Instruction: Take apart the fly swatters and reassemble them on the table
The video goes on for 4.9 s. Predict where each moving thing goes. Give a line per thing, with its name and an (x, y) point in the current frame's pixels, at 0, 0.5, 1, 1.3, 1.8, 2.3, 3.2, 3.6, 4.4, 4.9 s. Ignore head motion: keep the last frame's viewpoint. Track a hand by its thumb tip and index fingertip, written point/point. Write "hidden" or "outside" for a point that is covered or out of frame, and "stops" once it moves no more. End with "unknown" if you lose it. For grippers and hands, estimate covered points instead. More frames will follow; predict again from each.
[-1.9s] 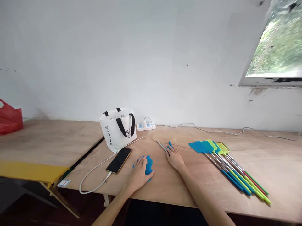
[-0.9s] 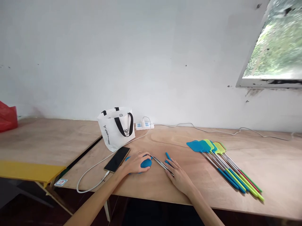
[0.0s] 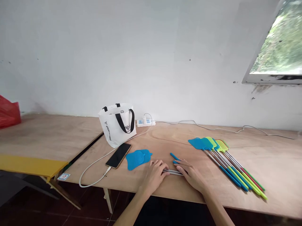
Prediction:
metal swatter rod: (171, 171) (166, 167) (164, 165) (164, 164) (158, 167) (154, 161) (162, 162) (163, 164) stops
metal swatter rod: (172, 174) (161, 169) (157, 168) (157, 168) (157, 168) (157, 168) (154, 166) stops
blue swatter handle grip: (178, 163) (183, 164) (184, 165) (181, 164) (172, 169) (172, 162) (178, 164) stops
blue swatter handle grip: (175, 157) (175, 157) (175, 157) (175, 157) (175, 157) (173, 166) (184, 161) (173, 167) (176, 165) (171, 168)
left hand: (169, 172)/(169, 172) (164, 168)/(163, 168) (164, 165)/(163, 167) (163, 165)/(163, 166) (166, 168)/(167, 168) (157, 162)/(160, 165) (162, 165)/(162, 166) (163, 164)/(163, 167) (164, 165)/(164, 167) (165, 168)/(167, 168)
right hand: (177, 168)/(173, 163) (182, 164)/(178, 161) (182, 163)/(180, 162) (180, 166)/(177, 164) (173, 170)/(167, 168) (178, 165)/(177, 161) (192, 163)/(190, 167) (180, 167)/(180, 168) (182, 165)/(182, 166) (178, 168)/(177, 170)

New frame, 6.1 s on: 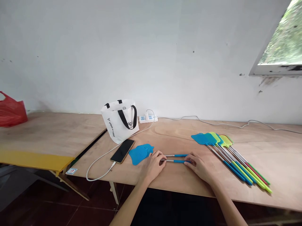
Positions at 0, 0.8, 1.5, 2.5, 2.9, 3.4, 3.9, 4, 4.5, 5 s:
metal swatter rod: (164, 161) (166, 156) (166, 155) (166, 155) (166, 155) (166, 155) (166, 155) (166, 155) (166, 155) (169, 159)
left hand: (165, 161)/(167, 162) (161, 158)/(164, 157) (161, 158)/(164, 155) (164, 160)/(165, 163) (164, 160)/(165, 163) (164, 160)/(165, 163) (164, 160)/(165, 163) (164, 160)/(165, 163) (164, 160)/(165, 163) (159, 157)/(161, 157)
right hand: (185, 162)/(185, 163) (189, 158)/(186, 155) (187, 160)/(184, 152) (187, 160)/(187, 159) (189, 159)/(186, 159) (189, 159)/(186, 158) (189, 159)/(185, 156) (189, 159)/(185, 157) (188, 160)/(183, 157) (184, 160)/(179, 159)

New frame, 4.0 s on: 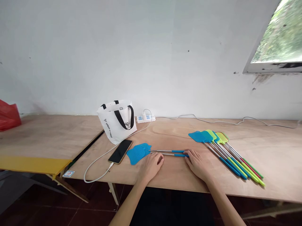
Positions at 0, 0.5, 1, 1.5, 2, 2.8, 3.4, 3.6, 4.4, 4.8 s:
blue fly swatter head: (135, 154) (135, 154) (135, 154) (140, 152) (142, 156) (149, 149) (148, 148) (148, 149) (150, 151) (157, 153)
metal swatter rod: (161, 151) (161, 151) (166, 153) (168, 151) (168, 155) (172, 154) (171, 151) (171, 151) (173, 155) (178, 159)
metal swatter rod: (164, 154) (164, 154) (167, 157) (169, 156) (169, 158) (174, 156) stops
blue swatter handle grip: (178, 151) (178, 151) (183, 155) (185, 154) (186, 158) (195, 161) (194, 159) (194, 159) (196, 160) (204, 166)
blue swatter handle grip: (181, 155) (181, 155) (184, 158) (186, 158) (186, 161) (197, 164) stops
left hand: (162, 159)/(164, 162) (162, 159)/(163, 162) (157, 156)/(159, 156) (141, 157)/(137, 149) (140, 158)/(144, 145) (147, 143)/(147, 147) (146, 142)/(146, 144) (146, 142)/(146, 144) (149, 144)/(149, 144) (156, 146)/(155, 145)
right hand: (187, 157)/(183, 155) (186, 158)/(181, 155) (182, 158)/(177, 158) (183, 159)/(180, 156) (180, 159)/(178, 156) (184, 157)/(182, 159) (185, 156)/(177, 152) (184, 157)/(177, 153) (183, 160)/(176, 156) (179, 161)/(175, 157)

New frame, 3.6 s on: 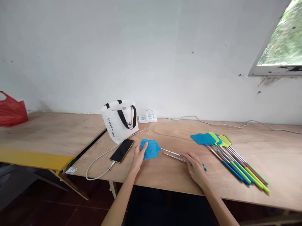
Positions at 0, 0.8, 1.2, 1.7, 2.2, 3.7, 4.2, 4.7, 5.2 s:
blue fly swatter head: (150, 149) (152, 151) (158, 154) (161, 156) (160, 154) (158, 145) stops
blue fly swatter head: (144, 149) (144, 149) (144, 149) (144, 149) (144, 149) (143, 156) (148, 146) (152, 149) (154, 150)
metal swatter rod: (172, 152) (175, 157) (180, 160) (182, 163) (182, 161) (175, 151) stops
blue swatter handle grip: (195, 161) (197, 163) (206, 169) (210, 173) (209, 170) (196, 158) stops
left hand: (148, 142)/(148, 144) (151, 144)/(151, 144) (158, 147)/(156, 146) (162, 153)/(157, 145) (161, 154)/(154, 144) (141, 158)/(137, 144) (145, 141)/(144, 141) (149, 142)/(148, 145) (149, 143)/(149, 145)
right hand: (186, 159)/(178, 154) (185, 161)/(177, 157) (180, 162)/(177, 159) (181, 163)/(176, 162) (181, 161)/(175, 157) (182, 159)/(180, 156) (185, 158)/(181, 158) (184, 159)/(182, 159) (183, 160)/(179, 159)

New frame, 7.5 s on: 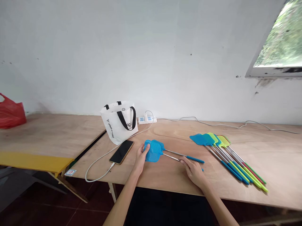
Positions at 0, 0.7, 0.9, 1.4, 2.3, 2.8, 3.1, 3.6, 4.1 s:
blue fly swatter head: (157, 146) (157, 146) (157, 146) (157, 146) (157, 146) (157, 146) (154, 150) stops
blue fly swatter head: (152, 152) (152, 153) (153, 153) (162, 157) (152, 151) (155, 155) (154, 158) (151, 156) (152, 156)
metal swatter rod: (174, 158) (174, 159) (174, 159) (183, 165) (173, 158) (175, 157) (174, 158) stops
blue swatter handle grip: (195, 159) (195, 159) (195, 159) (195, 159) (195, 159) (194, 157) (191, 155) stops
blue swatter handle grip: (196, 167) (198, 166) (199, 166) (210, 174) (195, 165) (194, 160) (192, 159) stops
left hand: (149, 144)/(150, 144) (152, 145)/(150, 148) (152, 145)/(151, 147) (161, 151)/(156, 146) (152, 152)/(146, 143) (157, 158)/(153, 147) (158, 159)/(155, 149) (154, 155)/(152, 148) (153, 154)/(153, 149)
right hand: (183, 161)/(178, 164) (182, 161)/(178, 161) (182, 162)/(178, 161) (178, 164)/(175, 163) (182, 160)/(179, 156) (191, 162)/(182, 156) (193, 163)/(179, 154) (190, 160)/(190, 154) (190, 160)/(190, 158)

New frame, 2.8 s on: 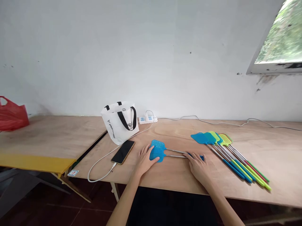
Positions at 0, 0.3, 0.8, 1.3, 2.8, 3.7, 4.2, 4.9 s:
blue fly swatter head: (158, 146) (155, 150) stops
left hand: (158, 158)/(154, 146) (160, 158)/(157, 149) (155, 154)/(154, 148) (154, 153)/(155, 149) (153, 153)/(152, 147) (155, 153)/(152, 148) (161, 160)/(152, 147) (162, 162)/(153, 147)
right hand: (193, 161)/(183, 155) (195, 162)/(181, 153) (192, 159)/(192, 153) (192, 159)/(192, 157) (194, 158)/(193, 151) stops

